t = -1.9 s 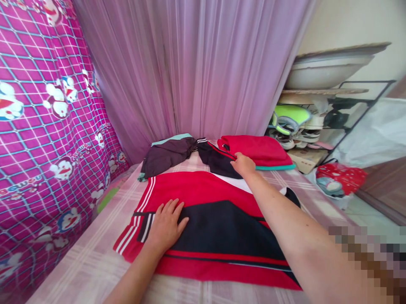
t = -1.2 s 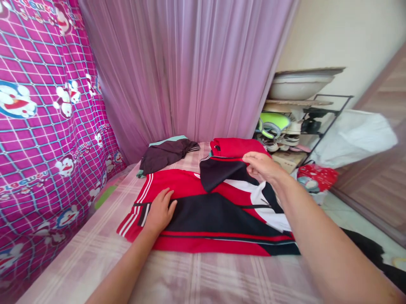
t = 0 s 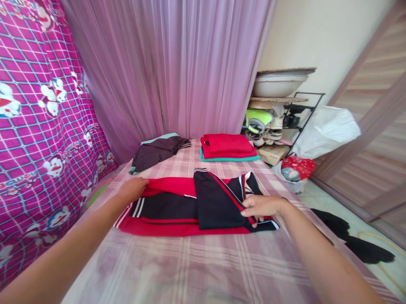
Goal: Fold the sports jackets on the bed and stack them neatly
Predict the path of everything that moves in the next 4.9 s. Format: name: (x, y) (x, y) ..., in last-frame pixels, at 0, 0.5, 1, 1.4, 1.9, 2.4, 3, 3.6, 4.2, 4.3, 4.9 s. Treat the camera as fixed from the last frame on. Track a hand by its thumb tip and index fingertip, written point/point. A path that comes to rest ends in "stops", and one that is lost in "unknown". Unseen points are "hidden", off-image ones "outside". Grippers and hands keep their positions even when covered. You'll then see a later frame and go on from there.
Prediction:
red and black sports jacket: (197, 205) (197, 205) (193, 201) (194, 199) (195, 197) (198, 203) (197, 200) (197, 199) (192, 201) stops
left hand: (145, 187)/(147, 188) (148, 182)/(148, 183) (148, 175)/(144, 176) (153, 173)/(151, 169) (171, 179)/(174, 168) (190, 203)/(190, 200) (159, 180)/(156, 179) (167, 183)/(166, 175) stops
right hand: (239, 219)/(248, 217) (242, 180)/(246, 187) (243, 170)/(239, 168) (230, 170)/(230, 169) (210, 179)/(205, 179) (207, 218)/(201, 212) (235, 187)/(234, 190) (204, 174)/(202, 168) (223, 183)/(225, 177) (224, 181)/(227, 176) (208, 188)/(209, 181)

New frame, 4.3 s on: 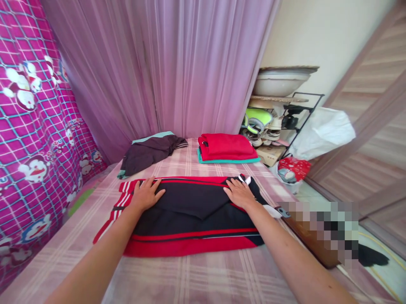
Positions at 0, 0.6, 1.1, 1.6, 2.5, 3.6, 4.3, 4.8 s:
left hand: (163, 189)/(160, 180) (164, 190)/(161, 179) (180, 195)/(177, 185) (208, 227)/(211, 211) (209, 228)/(211, 212) (147, 208)/(151, 201) (113, 227)/(110, 231) (113, 234)/(104, 239)
right hand: (224, 186)/(226, 180) (207, 194)/(208, 185) (212, 193)/(213, 184) (227, 185)/(228, 179) (245, 171)/(245, 170) (198, 213)/(197, 203) (145, 180)/(142, 180) (139, 187)/(138, 185)

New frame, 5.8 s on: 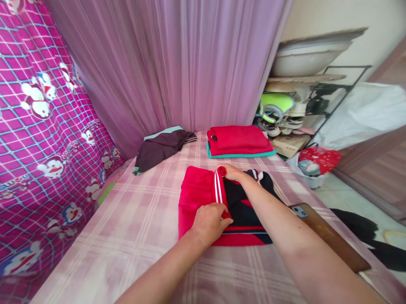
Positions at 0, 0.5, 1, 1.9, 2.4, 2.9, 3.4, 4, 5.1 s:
red and black sports jacket: (222, 203) (228, 202) (227, 208) (219, 207) (192, 201) (196, 206) (194, 209) stops
left hand: (232, 221)/(228, 217) (248, 224)/(243, 217) (227, 226)/(220, 202) (192, 174)/(186, 174) (153, 205)/(154, 203) (162, 221)/(162, 211) (159, 223)/(157, 226) (193, 209)/(192, 195) (161, 211)/(163, 205)
right hand: (217, 173)/(213, 173) (227, 175)/(219, 169) (216, 175)/(214, 164) (242, 165)/(243, 163) (212, 159)/(215, 155) (221, 197)/(223, 186) (227, 214)/(226, 215) (196, 212)/(197, 197) (241, 213)/(232, 209)

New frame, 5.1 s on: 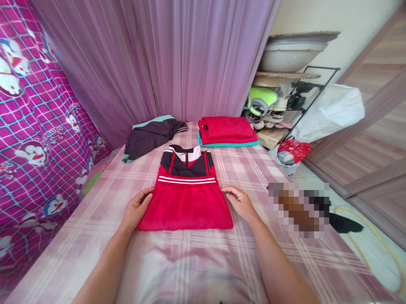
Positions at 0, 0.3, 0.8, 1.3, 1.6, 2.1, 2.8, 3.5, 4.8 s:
red and black sports jacket: (187, 192) (187, 192) (187, 192) (187, 192) (188, 194) (188, 194) (189, 195) (189, 195) (187, 179)
left hand: (153, 194)/(155, 190) (153, 195)/(154, 191) (153, 195)/(154, 191) (151, 198)/(151, 200) (155, 201)/(154, 201) (149, 201)/(150, 210) (148, 204)/(147, 207) (145, 236)/(152, 214) (161, 164)/(155, 160)
right hand: (227, 194)/(220, 191) (226, 195)/(217, 192) (225, 196)/(216, 193) (222, 196)/(223, 203) (219, 199)/(222, 206) (221, 195)/(223, 206) (226, 197)/(227, 203) (228, 228)/(222, 211) (211, 164)/(215, 164)

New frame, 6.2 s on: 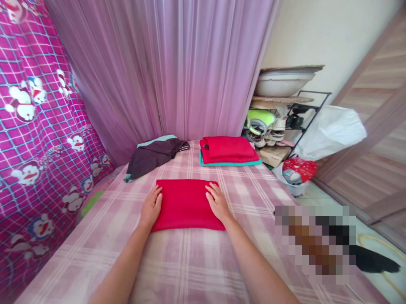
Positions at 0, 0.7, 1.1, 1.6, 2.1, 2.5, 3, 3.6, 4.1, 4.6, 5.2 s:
left hand: (160, 195)/(162, 189) (152, 213)/(151, 212) (151, 213)/(151, 214) (158, 214)/(157, 219) (157, 215)/(157, 209) (158, 215)/(158, 209) (171, 200)/(174, 191) (183, 191)/(179, 184) (183, 191)/(179, 185) (183, 191)/(179, 184) (200, 199)/(200, 191)
right hand: (207, 194)/(204, 187) (222, 213)/(222, 217) (220, 213)/(219, 214) (231, 213)/(231, 209) (210, 219)/(209, 204) (197, 196)/(197, 183) (189, 198)/(193, 187) (189, 190)/(192, 182) (208, 193)/(209, 186) (194, 202)/(195, 191) (211, 209)/(212, 197)

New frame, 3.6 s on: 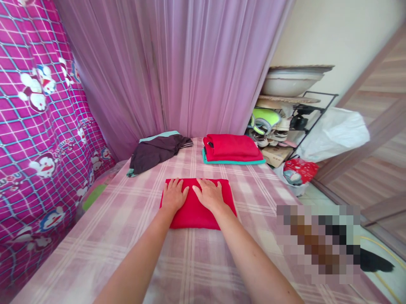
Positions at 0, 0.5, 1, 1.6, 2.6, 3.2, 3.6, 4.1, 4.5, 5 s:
red and black sports jacket: (198, 203) (198, 203) (198, 203) (198, 203) (198, 203) (200, 205) (207, 179) (240, 126) (237, 132) (234, 132)
left hand: (187, 187)/(182, 180) (187, 187)/(182, 181) (187, 187)/(182, 180) (205, 196)/(204, 187) (161, 209)/(160, 203) (164, 208)/(164, 207) (183, 174)/(182, 171) (214, 134)/(212, 129) (191, 169)/(190, 164) (179, 175)/(178, 172)
right hand: (194, 186)/(196, 179) (213, 190)/(213, 183) (199, 198)/(200, 187) (215, 206)/(216, 194) (235, 214)/(234, 210) (232, 211)/(230, 213) (226, 175)/(225, 176) (265, 128)/(266, 129) (236, 142)/(237, 135) (230, 132)/(229, 130)

